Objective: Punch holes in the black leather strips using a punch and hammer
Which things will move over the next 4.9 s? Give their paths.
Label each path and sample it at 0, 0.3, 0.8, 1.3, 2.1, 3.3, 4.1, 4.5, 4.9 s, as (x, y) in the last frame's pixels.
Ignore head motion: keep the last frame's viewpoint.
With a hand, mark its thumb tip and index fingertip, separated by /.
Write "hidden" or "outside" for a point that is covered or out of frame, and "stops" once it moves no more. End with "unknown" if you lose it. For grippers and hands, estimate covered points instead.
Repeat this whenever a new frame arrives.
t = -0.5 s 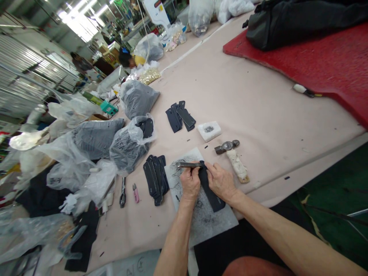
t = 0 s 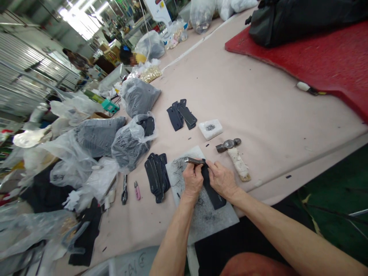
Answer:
metal hole punch: (194, 161) (193, 161) (194, 158) (186, 160) (193, 167) (187, 152) (202, 115) (195, 116) (182, 165)
left hand: (199, 164)/(201, 162) (201, 165)/(201, 160) (200, 163)/(202, 161) (197, 163)/(198, 160) (200, 170)/(201, 163) (191, 148)/(192, 151) (208, 116)/(208, 117) (202, 118)/(202, 117) (191, 164)/(190, 162)

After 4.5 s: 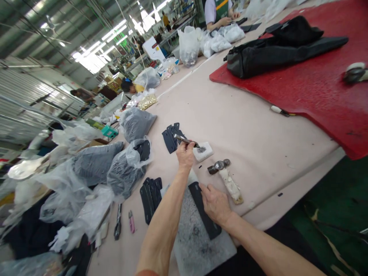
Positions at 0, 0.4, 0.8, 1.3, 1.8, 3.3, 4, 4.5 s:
metal hole punch: (187, 141) (177, 191) (179, 193) (181, 191) (182, 191) (189, 183) (192, 182) (192, 181)
left hand: (193, 143)/(193, 142) (185, 190)/(185, 187) (186, 192)/(187, 189) (188, 191)/(190, 187) (190, 191)/(190, 188) (194, 188)/(196, 185) (196, 189)/(197, 190) (196, 189)/(198, 188)
right hand: (205, 193)/(200, 185) (204, 193)/(201, 185) (204, 193)/(201, 185) (205, 193)/(201, 185) (204, 193)/(200, 185) (205, 193)/(202, 185) (228, 190)/(233, 179) (224, 194)/(221, 182)

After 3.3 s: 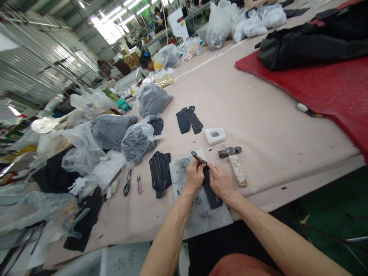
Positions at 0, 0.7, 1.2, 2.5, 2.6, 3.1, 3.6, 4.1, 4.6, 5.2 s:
metal hole punch: (198, 159) (201, 159) (201, 158) (202, 159) (202, 161) (199, 160) (181, 158) (183, 167) (190, 171) (189, 166)
hammer with cloth-wrapped handle: (235, 163) (235, 163) (233, 162) (273, 10) (200, 155) (239, 156) (242, 159) stops
black leather strip: (211, 189) (210, 188) (210, 188) (210, 188) (210, 188) (210, 188) (209, 185) (210, 185) (206, 178) (204, 171)
left hand: (202, 165)/(204, 163) (203, 166)/(205, 166) (203, 166)/(205, 165) (202, 166)/(205, 165) (203, 166)/(205, 166) (202, 166)/(203, 166) (189, 159)/(191, 161) (192, 171)/(193, 171) (198, 175)/(200, 173) (197, 171)/(199, 168)
right hand: (211, 171)/(208, 164) (233, 172)/(240, 165) (233, 171)/(230, 163) (216, 154)/(199, 76) (218, 169)/(194, 141) (237, 164)/(236, 156) (209, 176)/(211, 174) (210, 176)/(215, 178) (209, 169)/(209, 169) (212, 178)/(211, 170)

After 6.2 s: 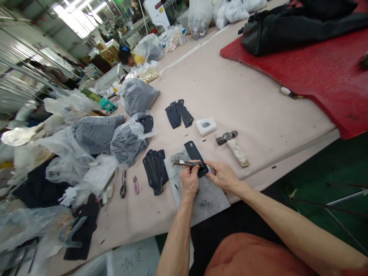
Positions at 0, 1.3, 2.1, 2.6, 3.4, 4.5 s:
metal hole punch: (187, 163) (186, 172) (190, 171) (187, 169) (195, 165) (198, 163)
right hand: (209, 174)/(204, 163) (207, 173)/(205, 163) (207, 173)/(204, 163) (207, 173)/(204, 163) (209, 173)/(204, 163) (231, 153)/(230, 144)

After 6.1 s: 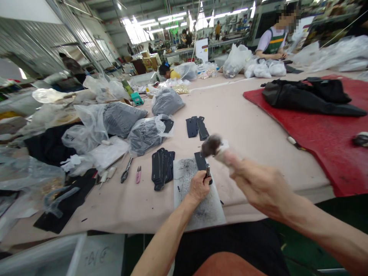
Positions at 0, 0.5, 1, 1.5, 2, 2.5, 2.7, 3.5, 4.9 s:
metal hole punch: (208, 172) (208, 172) (210, 174) (208, 172) (191, 165) (189, 172) stops
hammer with cloth-wrapped handle: hidden (218, 163) (225, 167) (238, 167) (238, 171) stops
black leather strip: (202, 167) (202, 167) (202, 167) (202, 167) (203, 168) (207, 171) (208, 171) (207, 185) (198, 155)
left hand: (208, 178)/(209, 180) (208, 178)/(209, 179) (208, 178)/(209, 179) (208, 177)/(209, 178) (199, 170)/(200, 171) (192, 179)/(189, 187) (192, 176)/(188, 180) (206, 186)/(208, 189) (190, 161)/(189, 162)

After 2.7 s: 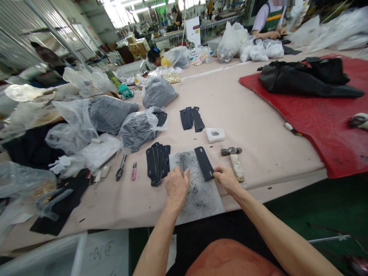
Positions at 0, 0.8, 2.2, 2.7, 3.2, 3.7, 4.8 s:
black leather strip: (205, 163) (203, 179) (193, 148) (184, 113) (188, 116) stops
left hand: (188, 170)/(184, 174) (202, 180)/(205, 182) (185, 155)/(184, 156) (183, 120)/(184, 117) (196, 130)/(193, 127) (200, 127)/(198, 128) unknown
right hand: (214, 174)/(211, 175) (213, 165)/(212, 167) (206, 149)/(205, 153) (205, 158)/(203, 159) (205, 158)/(203, 159) (205, 160)/(204, 160) (206, 161)/(205, 163)

